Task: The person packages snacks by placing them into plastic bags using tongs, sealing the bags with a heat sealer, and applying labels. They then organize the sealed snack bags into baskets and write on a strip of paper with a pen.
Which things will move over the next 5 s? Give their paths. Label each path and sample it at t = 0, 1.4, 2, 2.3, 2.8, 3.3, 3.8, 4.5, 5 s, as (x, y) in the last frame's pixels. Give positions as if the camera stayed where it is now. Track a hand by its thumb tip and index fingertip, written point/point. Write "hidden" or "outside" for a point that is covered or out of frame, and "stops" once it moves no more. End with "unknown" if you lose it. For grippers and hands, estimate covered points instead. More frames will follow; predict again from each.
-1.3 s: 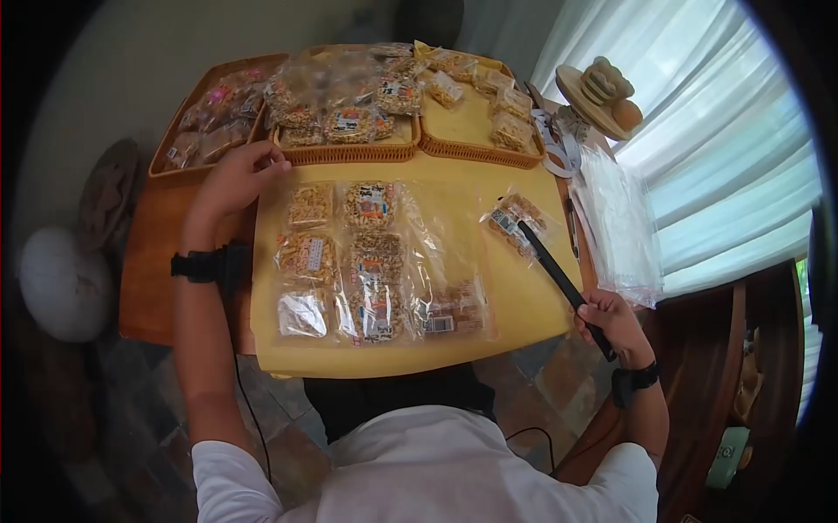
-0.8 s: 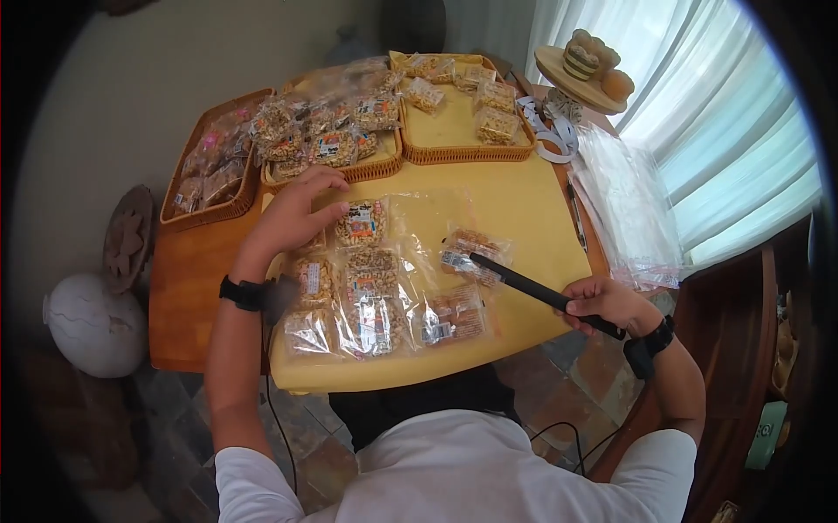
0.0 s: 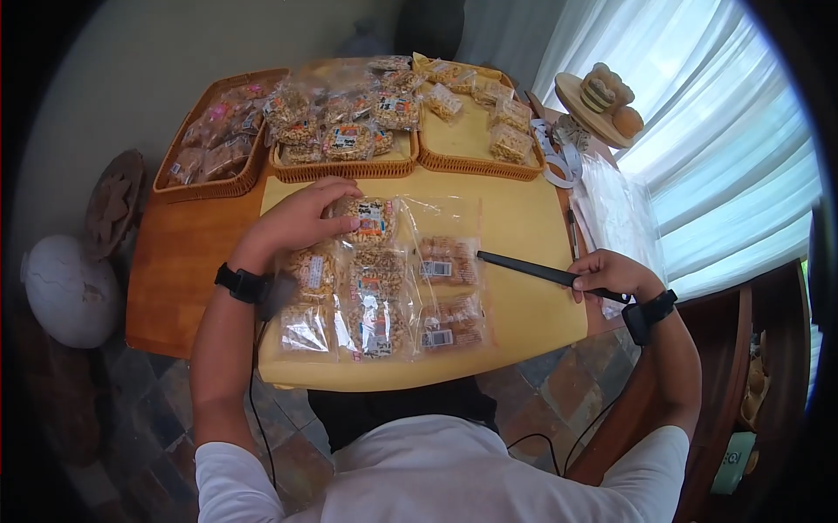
black tongs: (550, 275) (543, 263) (284, 158) (229, 150) (204, 164) (213, 153) (206, 162) (464, 247) (582, 328)
clear plastic bag filled with rows of snacks: (382, 277) (389, 287) (380, 286) (386, 286) (387, 287) (394, 284) (384, 289) (382, 285) (418, 287)
snack packet with pink label: (216, 115) (216, 115) (216, 115) (216, 115) (216, 115) (217, 104) (201, 110) (394, 117) (543, 232)
left hand: (357, 226)/(359, 197) (460, 209)/(466, 188) (367, 233)/(381, 200) (356, 230)/(360, 192) (356, 231)/(357, 200) (369, 225)/(363, 196) (359, 229)/(358, 210) (353, 230)/(358, 193) (474, 264)/(492, 246)
right hand: (573, 287)/(566, 290) (565, 276)/(559, 262) (346, 139)/(348, 166) (258, 134)/(265, 154) (228, 143)/(237, 162) (232, 134)/(233, 153) (234, 145)/(236, 159) (481, 258)/(478, 270) (554, 339)/(550, 347)

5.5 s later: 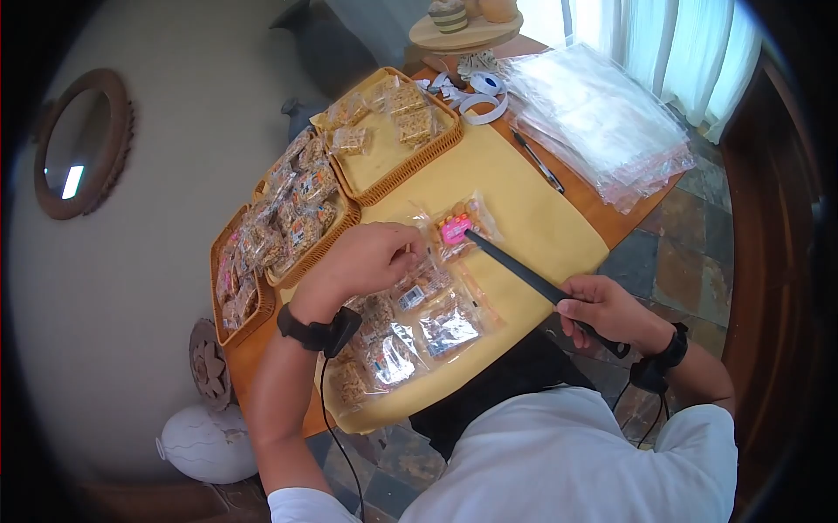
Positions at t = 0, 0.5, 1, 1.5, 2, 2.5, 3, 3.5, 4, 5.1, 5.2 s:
black tongs: (547, 290) (499, 297) (528, 245) (483, 197) (502, 181) stops
clear plastic bag filled with rows of snacks: (403, 318) (397, 317) (397, 305) (391, 296) (393, 300) (403, 306) stops
snack packet with pink label: (457, 229) (431, 231) (408, 233) (388, 235) stops
white label strip: (483, 106) (483, 106) (483, 106) (483, 106) (471, 95) (458, 142) (460, 158) (439, 153) (433, 163) (421, 165) (424, 170)
left hand: (410, 258)/(413, 253) (410, 255)/(411, 250) (422, 287)/(411, 234) (427, 276)/(400, 223) (421, 276)/(399, 223) (455, 152)/(447, 120) (445, 179)/(452, 186) (433, 173)/(441, 171) (438, 172)/(445, 171) (422, 183)/(429, 182) (422, 181)/(428, 179)
right hand: (561, 303)/(566, 317) (483, 294)/(495, 313) (559, 268)/(568, 262) (500, 203)/(505, 187) (479, 118)/(476, 118) (459, 126)/(472, 131) (480, 105)/(486, 102) (456, 112)/(456, 106) (434, 139)/(429, 136) (430, 135)/(425, 125) (424, 153)/(419, 143)

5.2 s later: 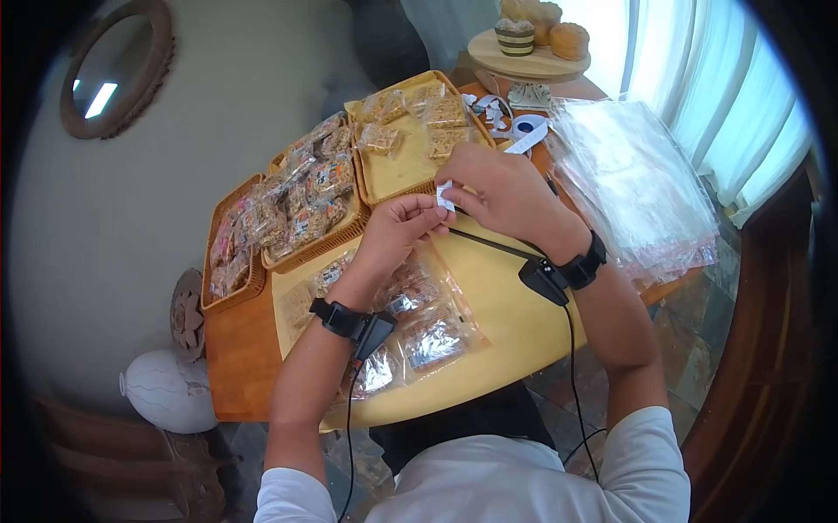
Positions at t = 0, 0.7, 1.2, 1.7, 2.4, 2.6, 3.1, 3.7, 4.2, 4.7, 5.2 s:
clear plastic bag filled with rows of snacks: (390, 320) (390, 320) (390, 320) (390, 320) (390, 320) (390, 320) (390, 320) (377, 316) (369, 318) (280, 363) (242, 372)
brown snack packet with barcode: (415, 290) (415, 290) (415, 290) (415, 290) (415, 290) (415, 290) (415, 290) (415, 290) (409, 289) (294, 343) (252, 359)
snack packet with pink label: (394, 251) (394, 251) (394, 251) (394, 251) (394, 251) (394, 251) (394, 251) (394, 251) (386, 253) (282, 308) (245, 328)
white label strip: (446, 195) (444, 175) (445, 175) (445, 175) (485, 205) (489, 213) (501, 233) stops
left hand: (442, 211)/(449, 209) (444, 204)/(451, 203) (439, 202)/(446, 201) (442, 210)/(443, 203) (438, 205)/(448, 206) (351, 216)/(364, 206) (274, 366)/(280, 356) (281, 355)/(280, 355) (291, 347)/(293, 352) (226, 375)/(228, 379) (200, 379)/(197, 375)
right hand: (451, 188)/(450, 176) (454, 200)/(457, 194) (448, 203)/(455, 196) (451, 204)/(457, 200) (465, 151)/(466, 145) (426, 220)/(422, 217) (413, 300)/(405, 298) (441, 295)/(444, 286) (471, 316)/(474, 314) stops

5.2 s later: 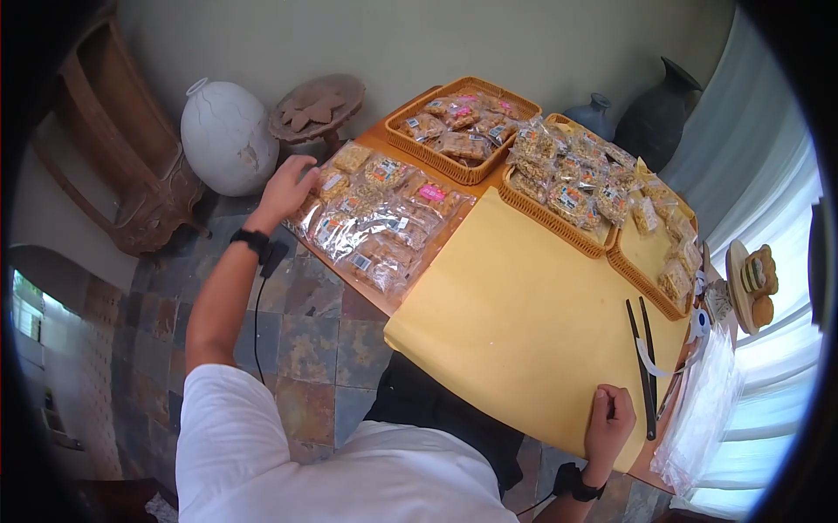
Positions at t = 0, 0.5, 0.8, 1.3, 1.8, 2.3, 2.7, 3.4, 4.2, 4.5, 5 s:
black tongs: (646, 367) (646, 367) (646, 367) (646, 367) (646, 367) (646, 367) (646, 367) (646, 367) (648, 366) (657, 375) (709, 345)
clear plastic bag filled with rows of snacks: (380, 220) (380, 201) stops
white label strip: (651, 365) (651, 365) (651, 365) (651, 365) (651, 365) (651, 365) (651, 365) (734, 318) (720, 376) stops
clear plastic bag: hidden hidden hidden (710, 419) (720, 376) (586, 330) (548, 334) (542, 320) (554, 316) (555, 309) (545, 300)
left hand: (316, 171)/(313, 163) (349, 225)/(355, 193) (362, 227)/(363, 192) (352, 218)/(351, 186) (366, 234)/(361, 193) (459, 361)/(482, 307) (470, 368)/(495, 327) (471, 353)/(486, 304) (573, 369)/(593, 364) (578, 361)/(587, 360) (577, 362)/(581, 357)
right hand: (603, 392)/(602, 394) (612, 408)/(612, 409) (670, 443)/(678, 443) (681, 452)/(683, 449) (663, 428)/(673, 418) (523, 430)/(530, 423) (525, 440)/(523, 431) (718, 375)/(720, 369) (644, 386)/(659, 376) (657, 391)/(662, 394) (716, 344)/(705, 359)

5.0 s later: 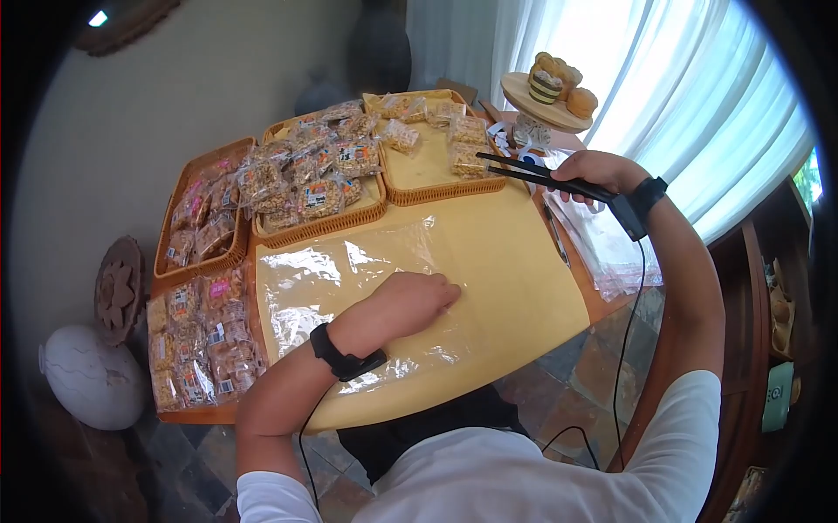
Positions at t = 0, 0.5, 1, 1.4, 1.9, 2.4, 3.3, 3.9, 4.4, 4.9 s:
black tongs: (550, 178) (518, 184) (537, 222) (485, 321) (457, 308) (431, 314) (409, 320) (401, 297) (377, 310) (357, 254)
clear plastic bag: (367, 294) (362, 289) (359, 290) (358, 294) (370, 293) (371, 303) (363, 300) (363, 313) (363, 316) (364, 306)
pale yellow snack packet: (469, 161) (449, 165) (461, 193) (396, 342) (376, 347) (356, 352) (330, 363) (321, 356) stops
left hand: (443, 309)/(441, 302) (437, 297)/(433, 288) (429, 286)/(425, 278) (443, 287)/(438, 282) (468, 278)/(466, 274) (370, 298)/(380, 262) (344, 300)/(350, 279) (337, 327)/(329, 280) (379, 385)/(340, 339) (383, 383)/(346, 339)
right hand: (555, 173)/(557, 191) (518, 183)/(525, 194) (549, 225)/(550, 236) (499, 319)/(509, 331) (501, 301)/(488, 283) (476, 301)/(462, 281) (450, 307)/(431, 286) (441, 290)/(430, 267) (412, 298)/(395, 280) (384, 259)/(383, 250)

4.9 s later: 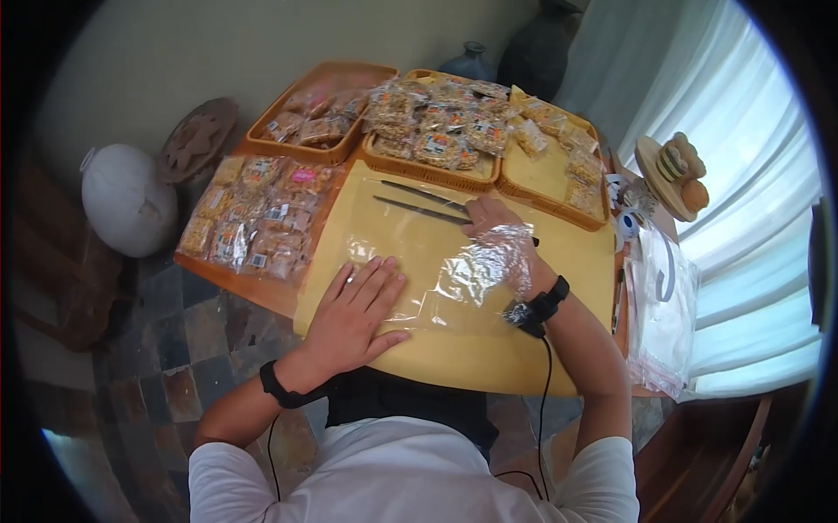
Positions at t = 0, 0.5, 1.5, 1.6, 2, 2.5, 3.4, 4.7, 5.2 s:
black tongs: (452, 211) (618, 257) (568, 178) (570, 179) (585, 224) (579, 343) (484, 230) (471, 238) (477, 252)
clear plastic bag: (432, 259) (442, 253) (420, 252) (418, 251) (434, 256) (435, 256) (428, 248) (450, 274) (457, 276)
pale yellow snack packet: (529, 136) (529, 136) (529, 136) (529, 136) (542, 154) (529, 267) (383, 244) stops
left hand: (407, 335)/(399, 278) (411, 327)/(401, 265) (359, 287)/(342, 237) (359, 287)/(341, 237) (364, 289)/(347, 239) (371, 291)/(362, 239) (369, 291)/(365, 240) (408, 312)/(411, 255) (408, 314)/(410, 259)
right hand: (469, 231)/(472, 223) (639, 286)/(636, 286) (565, 171)/(562, 182) (566, 172)/(565, 183) (590, 223)/(585, 232) (586, 355)/(582, 362) (505, 256)/(505, 239) (502, 263)/(499, 239) (509, 273)/(507, 259)

